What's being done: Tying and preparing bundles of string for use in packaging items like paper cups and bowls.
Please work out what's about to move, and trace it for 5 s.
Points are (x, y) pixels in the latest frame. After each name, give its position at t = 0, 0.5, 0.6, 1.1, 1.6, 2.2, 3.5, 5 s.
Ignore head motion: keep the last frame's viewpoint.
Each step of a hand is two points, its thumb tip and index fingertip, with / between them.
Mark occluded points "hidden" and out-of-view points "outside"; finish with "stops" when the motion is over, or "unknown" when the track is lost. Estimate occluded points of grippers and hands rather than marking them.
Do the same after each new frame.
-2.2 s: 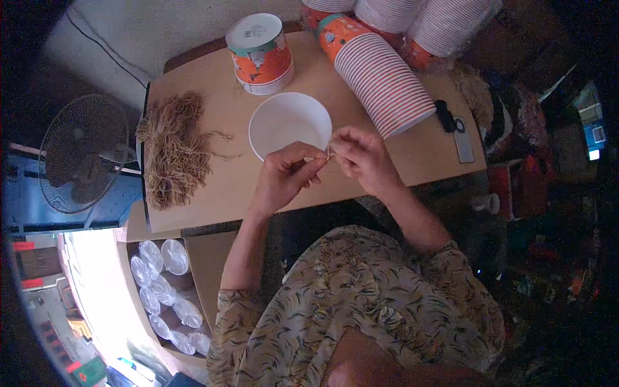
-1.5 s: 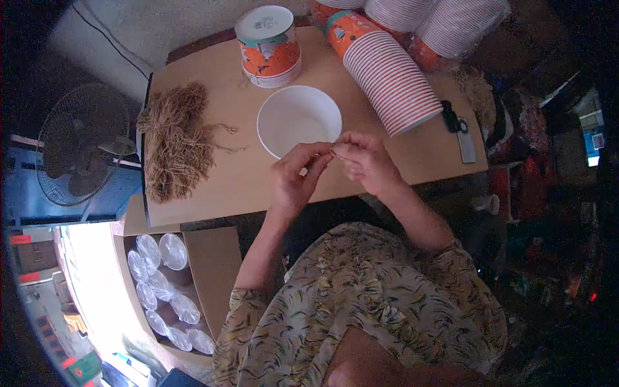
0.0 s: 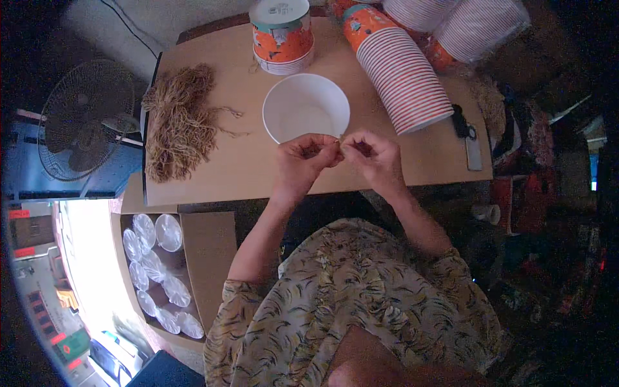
strand of brown twine: (340, 141) (342, 144) (343, 145) (339, 145) (339, 150) (339, 149) (353, 161) (366, 120)
left hand: (333, 144)/(335, 142) (337, 150)/(339, 147) (337, 149)/(339, 149) (334, 150)/(334, 149) (334, 156)/(332, 152) (333, 154)/(332, 152) (338, 169)/(339, 160) (332, 180)/(331, 179)
right hand: (346, 149)/(346, 147) (350, 142)/(347, 147) (354, 138)/(348, 146) (345, 146)/(342, 147) (343, 153)/(343, 155) (347, 146)/(344, 150) (363, 164)/(364, 162) (390, 140)/(385, 132)

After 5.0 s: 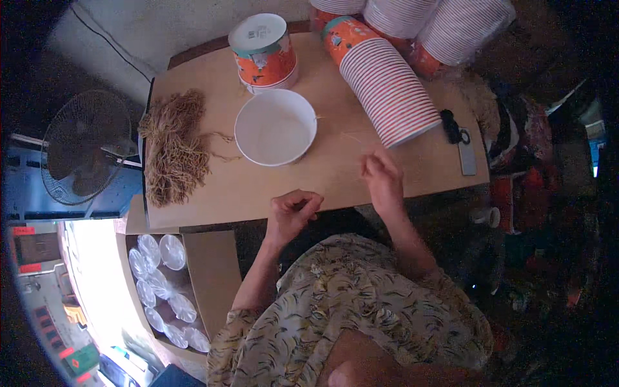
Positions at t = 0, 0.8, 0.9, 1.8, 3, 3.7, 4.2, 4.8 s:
orange paper bucket with white interior: (276, 127) (276, 127) (276, 127) (252, 135) (257, 164) (252, 155) (255, 132) (246, 131)
strand of brown twine: (350, 137) (324, 187) (324, 186) (274, 135) (286, 175) (279, 159) (279, 140) (273, 148)
left hand: (320, 200)/(319, 199) (314, 195)/(313, 192) (313, 194)/(313, 192) (259, 172)/(261, 166) (274, 203)/(276, 195) (276, 191)/(276, 186) (276, 174)/(278, 164) (274, 161)/(275, 150)
right hand: (375, 156)/(370, 148) (331, 191)/(331, 188) (331, 192)/(331, 189) (279, 138)/(285, 136) (295, 184)/(300, 182) (297, 180)/(301, 178) (301, 163)/(297, 161) (296, 141)/(290, 132)

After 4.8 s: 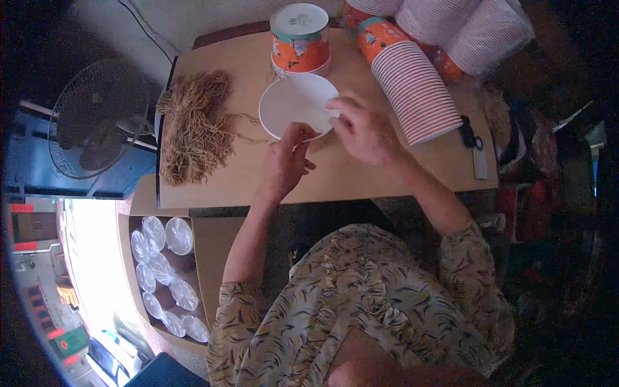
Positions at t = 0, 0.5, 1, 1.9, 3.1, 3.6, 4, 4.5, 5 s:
orange paper bucket with white interior: (298, 104) (315, 109) (328, 115) stops
strand of brown twine: (309, 131) (321, 150) (332, 151) (324, 138) (331, 137) (330, 138) (328, 139) (332, 139) (336, 142)
left hand: (310, 144)/(312, 132) (317, 152)/(315, 142) (324, 159)/(324, 157) (327, 151)/(327, 141) (319, 152)/(323, 154) (322, 151)/(321, 144) (322, 149)/(319, 144) (316, 144)/(316, 147) (327, 148)/(328, 147)
right hand: (336, 125)/(331, 116) (326, 157)/(326, 153) (339, 157)/(340, 151) (331, 166)/(329, 160) (335, 132)/(336, 135) (331, 136)/(330, 141) (332, 140)/(333, 145) (341, 149)/(338, 140) (338, 151)/(339, 149)

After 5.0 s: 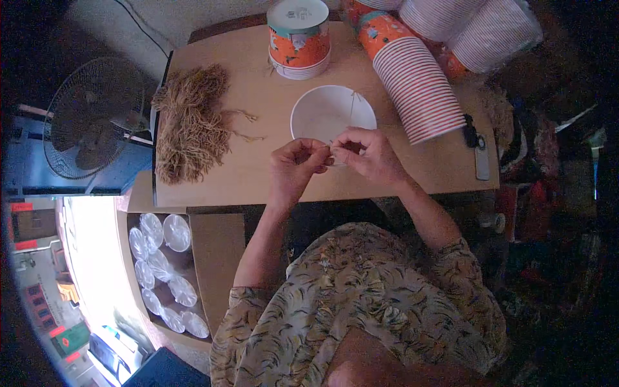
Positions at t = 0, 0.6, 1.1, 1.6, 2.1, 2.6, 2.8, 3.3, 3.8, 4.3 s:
orange paper bucket with white interior: (333, 118) (333, 118) (333, 118) (333, 118) (333, 118) (333, 118) (333, 118) (333, 118) (333, 118) (357, 115)
strand of brown twine: (333, 142) (335, 141) (335, 141) (334, 140) (334, 148) (335, 146) (335, 145) (340, 132) (352, 142) hidden
left hand: (324, 149)/(324, 147) (329, 148)/(329, 146) (329, 149)/(329, 147) (328, 149)/(327, 149) (329, 152)/(325, 152) (329, 152)/(324, 152) (330, 152)/(326, 151) (331, 149)/(332, 137) (335, 156)/(337, 152) (349, 159)/(350, 152)
right hand: (335, 152)/(336, 150) (337, 146)/(340, 148) (338, 142)/(339, 147) (337, 143)/(336, 145) (336, 149)/(338, 151) (340, 144)/(335, 146) (340, 143)/(336, 146) (346, 131)/(342, 127) (363, 137)/(362, 136) (351, 111)/(345, 97)

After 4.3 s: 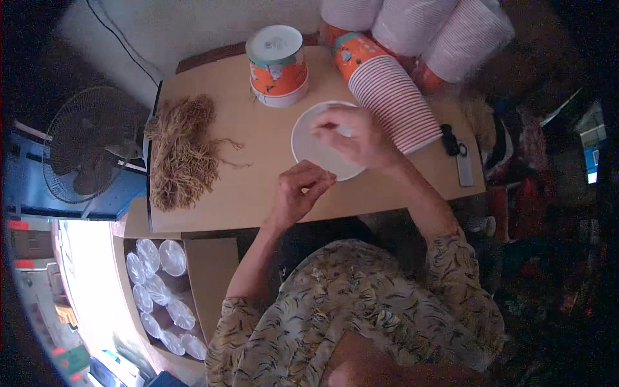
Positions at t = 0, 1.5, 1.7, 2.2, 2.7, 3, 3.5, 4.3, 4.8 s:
orange paper bucket with white interior: (327, 141) (274, 60) stops
orange paper bucket with white interior: hidden hidden hidden (416, 147) (413, 147) (414, 149) (423, 187) (340, 191) (332, 188)
left hand: (328, 180)/(329, 174) (237, 75)/(237, 79) (249, 98)/(253, 100) (384, 160)/(384, 155) (393, 163)/(393, 155) (395, 164)/(392, 160) (391, 177)/(386, 178) (281, 183)/(310, 177) (286, 182)/(304, 180)
right hand: (325, 136)/(318, 123) (256, 51)/(261, 17) (253, 59)/(263, 28) (436, 135)/(444, 125) (431, 140)/(436, 136) (429, 145)/(435, 145) (458, 184)/(455, 169) (362, 235)/(381, 172) (341, 225)/(364, 172)

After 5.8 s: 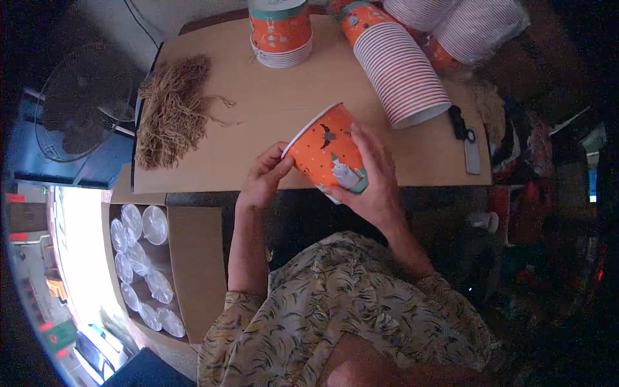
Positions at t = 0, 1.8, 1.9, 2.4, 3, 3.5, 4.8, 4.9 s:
orange paper bucket with white interior: (329, 153) (320, 166) (319, 166) (322, 163) (317, 139) (295, 102) (303, 105) (303, 105)
left hand: (292, 158)/(299, 155) (297, 171)/(303, 159) (298, 172)/(304, 159) (301, 169)/(307, 157) (300, 153)/(305, 139) (294, 147)/(302, 133) (232, 162)/(232, 160) (251, 180)/(251, 179)
right hand: (332, 189)/(357, 130) (309, 194)/(317, 151) (310, 192)/(314, 152) (317, 184)/(327, 159) (319, 177)/(316, 152) (317, 188)/(318, 179) (326, 173)/(325, 169) (327, 172)/(326, 167)

